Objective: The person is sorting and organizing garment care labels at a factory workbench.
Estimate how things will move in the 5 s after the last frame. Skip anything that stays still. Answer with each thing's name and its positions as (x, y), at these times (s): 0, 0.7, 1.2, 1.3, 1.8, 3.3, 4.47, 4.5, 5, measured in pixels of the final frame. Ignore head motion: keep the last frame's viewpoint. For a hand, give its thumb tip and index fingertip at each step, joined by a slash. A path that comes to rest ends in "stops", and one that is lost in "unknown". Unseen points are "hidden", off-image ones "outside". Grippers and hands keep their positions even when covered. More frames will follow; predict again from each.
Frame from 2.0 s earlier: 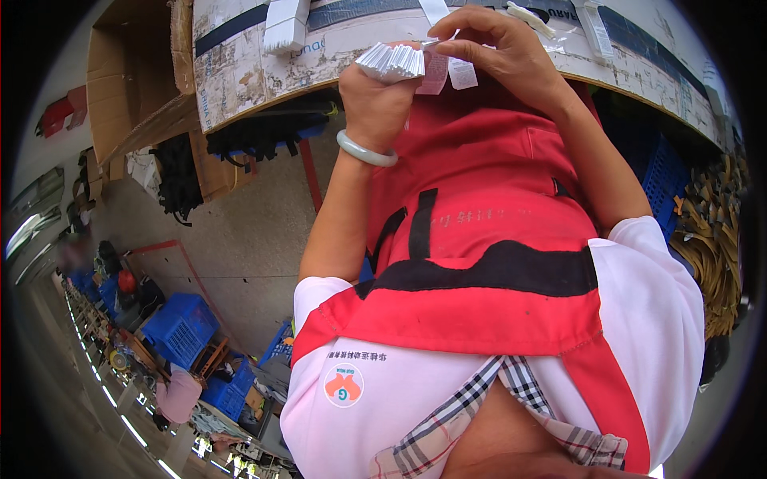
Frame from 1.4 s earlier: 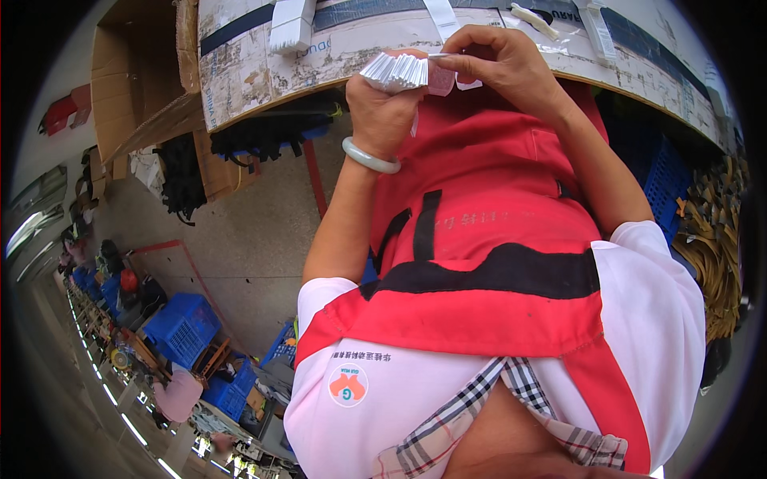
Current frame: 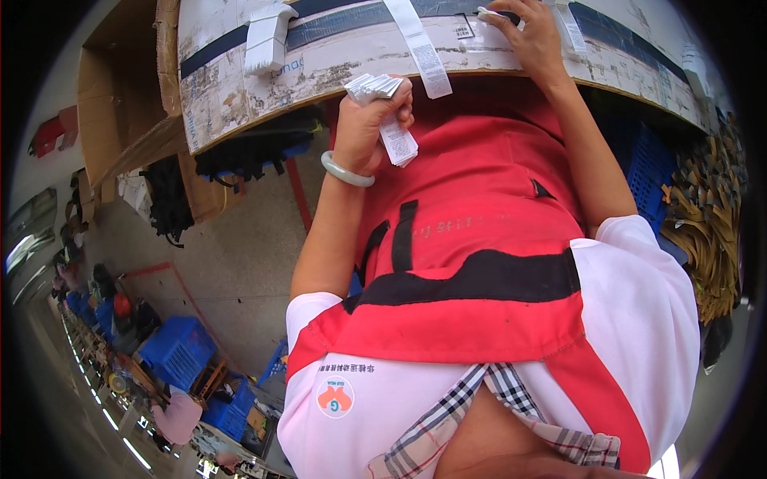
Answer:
bundle of folded white care labels: (383, 108) (369, 80) (366, 82) (366, 85) (365, 90) (364, 78) (365, 88) stops
white care label strip: hidden (424, 49) (414, 95) (414, 92) (413, 103) hidden hidden hidden hidden
white care label strip: hidden hidden hidden hidden hidden (403, 59) (407, 88) (407, 91) (414, 98)
left hand: (406, 89)/(405, 82) (399, 79)/(396, 71) (398, 85)/(390, 66) (400, 86)/(392, 70) (400, 85)/(394, 74) (398, 73)/(388, 58) (403, 82)/(397, 71) (403, 82)/(397, 72) (402, 84)/(400, 77)
right hand: (488, 16)/(492, 10) (417, 33)/(420, 26) (415, 65)/(407, 60) (418, 68)/(411, 66) (412, 72)/(411, 68) (414, 46)/(413, 39) (417, 75)/(414, 71) (417, 75)/(414, 72) (417, 79)/(416, 77)

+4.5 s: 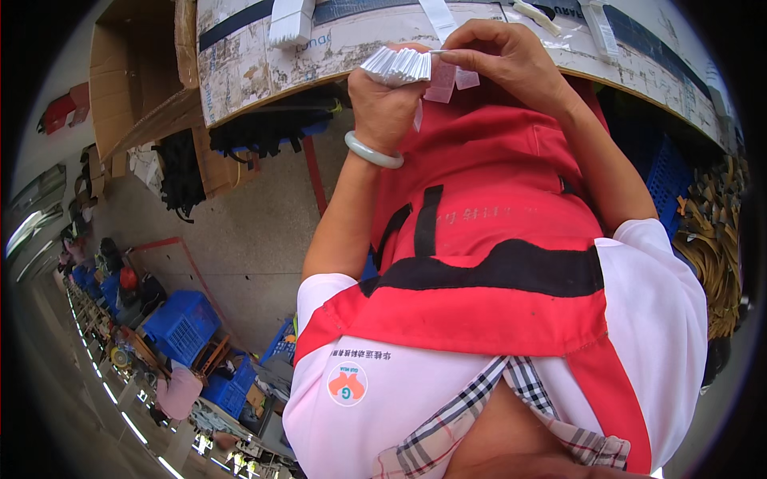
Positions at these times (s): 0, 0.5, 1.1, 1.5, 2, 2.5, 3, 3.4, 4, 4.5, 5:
bundle of folded white care labels: (398, 68) (399, 69) (416, 89) (405, 71) (395, 61) (393, 65) (414, 86) (415, 90) (393, 60) (398, 64) (394, 70)
white care label strip: (440, 74) (447, 83) (426, 113) hidden hidden hidden hidden hidden hidden hidden hidden
white care label strip: hidden hidden hidden (448, 41) (438, 54) (441, 77) (429, 100) (427, 113) hidden hidden hidden
white care label strip: hidden hidden hidden hidden hidden hidden hidden (447, 42) (433, 45) (445, 56) (442, 62)
left hand: (436, 66)/(430, 55) (434, 67)/(433, 60) (436, 71)/(441, 66) (440, 74)/(435, 63) (430, 59)/(425, 45) (433, 63)/(427, 52) (421, 57)/(439, 59) (435, 73)/(438, 61) (417, 55)/(410, 32) (424, 68)/(421, 49) (429, 72)/(426, 53)
right hand: (451, 60)/(447, 56) (451, 63)/(450, 61) (440, 49)/(434, 43) (445, 27)/(446, 20) (451, 48)/(446, 40) (450, 54)/(445, 50) (439, 62)/(434, 59) (445, 29)/(448, 21) (444, 40)/(445, 33) (460, 57)/(453, 50) (446, 58)/(440, 55)

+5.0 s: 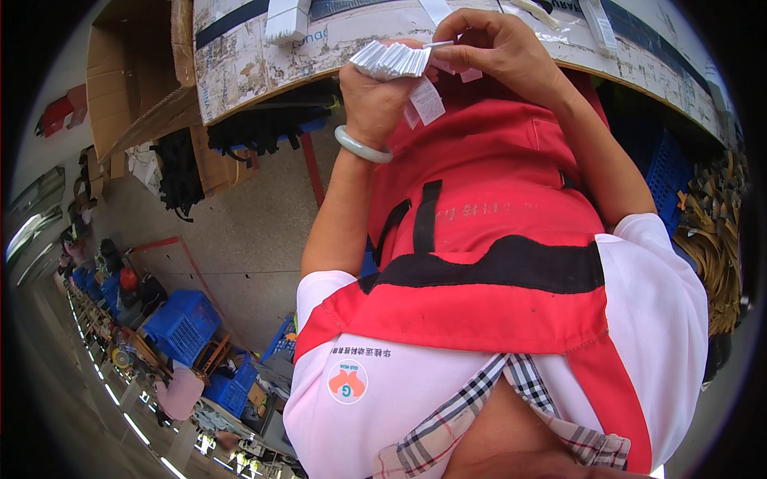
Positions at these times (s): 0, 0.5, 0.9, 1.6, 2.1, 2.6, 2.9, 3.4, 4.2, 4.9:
bundle of folded white care labels: (392, 63) (394, 68) (396, 89) (423, 99) (422, 101) (397, 70) (392, 55) (392, 52) (391, 63) (401, 87)
white care label strip: (440, 55) (439, 58) (467, 153) (451, 104) (435, 118) hidden hidden hidden hidden hidden
white care label strip: hidden hidden hidden hidden hidden (449, 40) (447, 31) (439, 35) (433, 65) (444, 117)
left hand: (427, 65)/(423, 47) (423, 71)/(424, 54) (411, 62)/(416, 50) (412, 64)/(444, 56) (430, 76)/(441, 66) (429, 67)/(422, 58) (427, 54)/(419, 45) (426, 51)/(414, 34) (426, 60)/(418, 48) (406, 56)/(425, 54)
right hand: (444, 51)/(437, 49) (442, 55)/(439, 51) (467, 121)/(467, 117) (431, 62)/(427, 53) (440, 53)/(430, 43) (448, 27)/(448, 19) (453, 12)/(449, 8) (452, 13)/(452, 13) (446, 46)/(437, 43) (446, 74)/(445, 78)

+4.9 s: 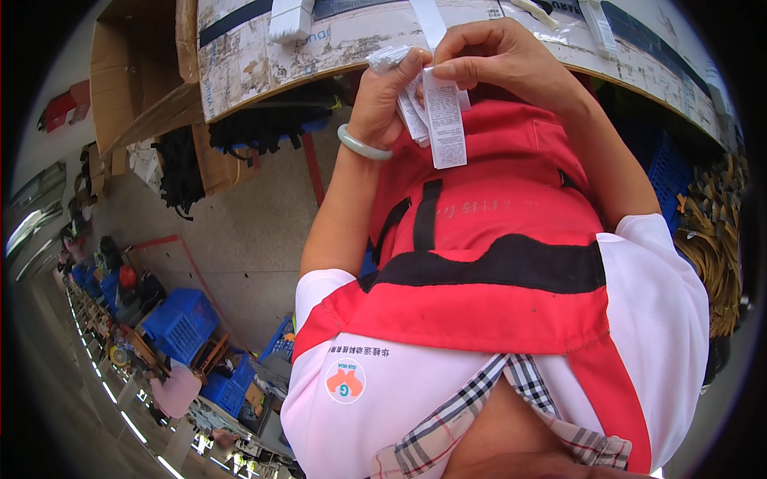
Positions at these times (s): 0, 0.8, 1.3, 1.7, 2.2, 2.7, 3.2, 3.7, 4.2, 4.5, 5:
bundle of folded white care labels: (401, 86) (398, 73) (401, 83) (400, 88) (407, 85) (425, 88) (437, 76) (433, 30) (435, 16) stops
white care label strip: (436, 38) (424, 52) (450, 90) (456, 101) (480, 127) (443, 117) hidden hidden hidden hidden hidden
left hand: (407, 55)/(426, 54) (425, 73)/(421, 58) (431, 88)/(434, 71) (442, 93)/(438, 78) (445, 85)/(444, 75) (446, 71)/(454, 66) (449, 96)/(465, 74) (462, 52)/(455, 39) (431, 38)/(420, 13) (429, 41)/(417, 14) (437, 42)/(417, 10)
right hand: (446, 74)/(446, 77) (447, 60)/(443, 52) (462, 66)/(456, 63) (470, 81)/(463, 73) (483, 109)/(486, 105) (450, 69)/(447, 64) (459, 100)/(410, 34) (463, 33)/outside (450, 40)/(429, 2) (445, 41)/outside outside

